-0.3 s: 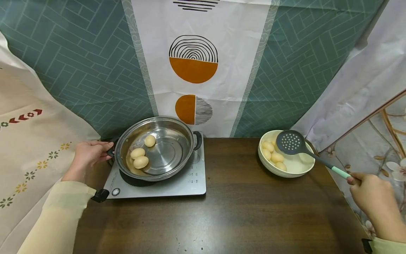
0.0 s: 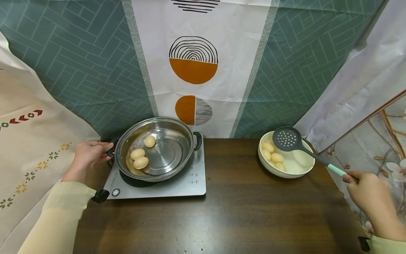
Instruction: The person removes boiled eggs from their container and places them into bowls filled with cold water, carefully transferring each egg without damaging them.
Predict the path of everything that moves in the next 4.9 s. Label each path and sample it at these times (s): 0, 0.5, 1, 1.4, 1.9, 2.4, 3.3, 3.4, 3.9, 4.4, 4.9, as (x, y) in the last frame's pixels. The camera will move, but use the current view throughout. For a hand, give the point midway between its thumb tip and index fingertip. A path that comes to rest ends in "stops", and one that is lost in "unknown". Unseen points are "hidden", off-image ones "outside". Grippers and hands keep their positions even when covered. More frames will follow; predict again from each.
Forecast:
gray slotted spoon with mint handle: (305, 149) (278, 139) (237, 127) (206, 127) (181, 139) (171, 149) (168, 159) (168, 159) (167, 163) (168, 155) (177, 148)
boiled egg: (141, 163) (141, 163) (141, 163) (141, 163) (141, 163) (141, 163) (147, 171) (147, 172) (146, 171) (147, 157) (161, 149)
right hand: (343, 173) (313, 160) (273, 145) (243, 141) (221, 148) (207, 155) (204, 162) (205, 163) (205, 167) (206, 164) (213, 159)

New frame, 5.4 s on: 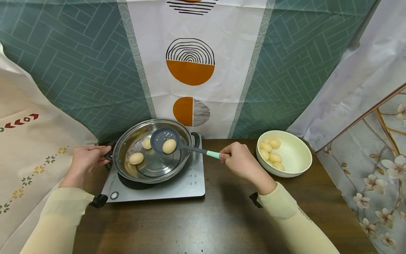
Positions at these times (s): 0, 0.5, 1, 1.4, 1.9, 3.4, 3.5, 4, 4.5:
gray slotted spoon with mint handle: (183, 147) (193, 140) (211, 137) (235, 137) (256, 138) (303, 151) (303, 152) (304, 153) (309, 155)
boiled egg: (169, 146) (180, 139) (198, 135) (222, 133) (242, 132) (288, 144) (287, 145) (280, 143) (285, 145)
right hand: (219, 158) (229, 154) (246, 154) (271, 156) (292, 159) (337, 173) (337, 174) (337, 175) (343, 177)

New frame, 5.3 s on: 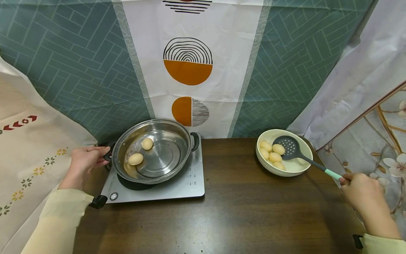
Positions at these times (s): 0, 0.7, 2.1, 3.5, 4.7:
gray slotted spoon with mint handle: (304, 157) (307, 150) (282, 136) (170, 140) (159, 157)
boiled egg: (135, 159) (135, 159) (135, 159) (135, 159) (139, 169)
right hand: (341, 176) (344, 174) (318, 159) (206, 151) (193, 163)

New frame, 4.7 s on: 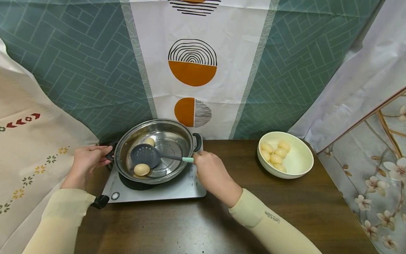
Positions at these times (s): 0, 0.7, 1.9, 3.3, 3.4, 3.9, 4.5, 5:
gray slotted spoon with mint handle: (162, 157) (163, 163) (165, 160) (190, 143) (193, 142) (204, 138) (230, 137) (250, 136)
boiled egg: (141, 169) (142, 174) (143, 164) (167, 143) (170, 141) (184, 136) (215, 133) (236, 131)
right hand: (196, 164) (198, 169) (201, 167) (226, 156) (229, 156) (240, 154) (265, 157) (286, 158)

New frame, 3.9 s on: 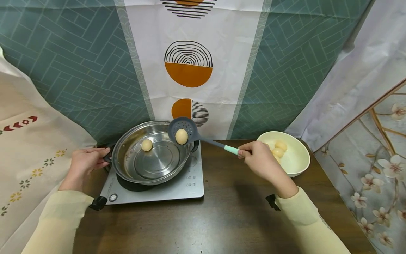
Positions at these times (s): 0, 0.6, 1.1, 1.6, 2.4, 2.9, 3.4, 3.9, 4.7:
gray slotted spoon with mint handle: (201, 138) (226, 137) (247, 136) (267, 138) (295, 149) (297, 155) (298, 156) (302, 158) (304, 156)
boiled egg: (181, 137) (212, 133) (233, 131) (251, 131) (279, 142) (279, 146) (276, 147) (278, 149) (280, 149)
right hand: (237, 154) (261, 156) (282, 157) (301, 160) (326, 173) (328, 180) (330, 180) (335, 182) (336, 182)

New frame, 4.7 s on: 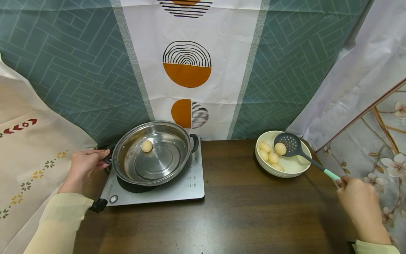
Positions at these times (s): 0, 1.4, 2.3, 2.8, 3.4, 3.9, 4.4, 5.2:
gray slotted spoon with mint handle: (305, 156) (304, 149) (297, 144) (273, 132) (216, 119) (177, 127) (170, 135) (161, 144)
boiled egg: (280, 149) (289, 153) stops
boiled egg: (147, 146) (147, 146) (147, 146) (147, 146) (147, 146) (147, 146) (147, 146) (139, 156)
right hand: (338, 182) (338, 177) (332, 173) (306, 156) (252, 140) (212, 141) (201, 145) (192, 153)

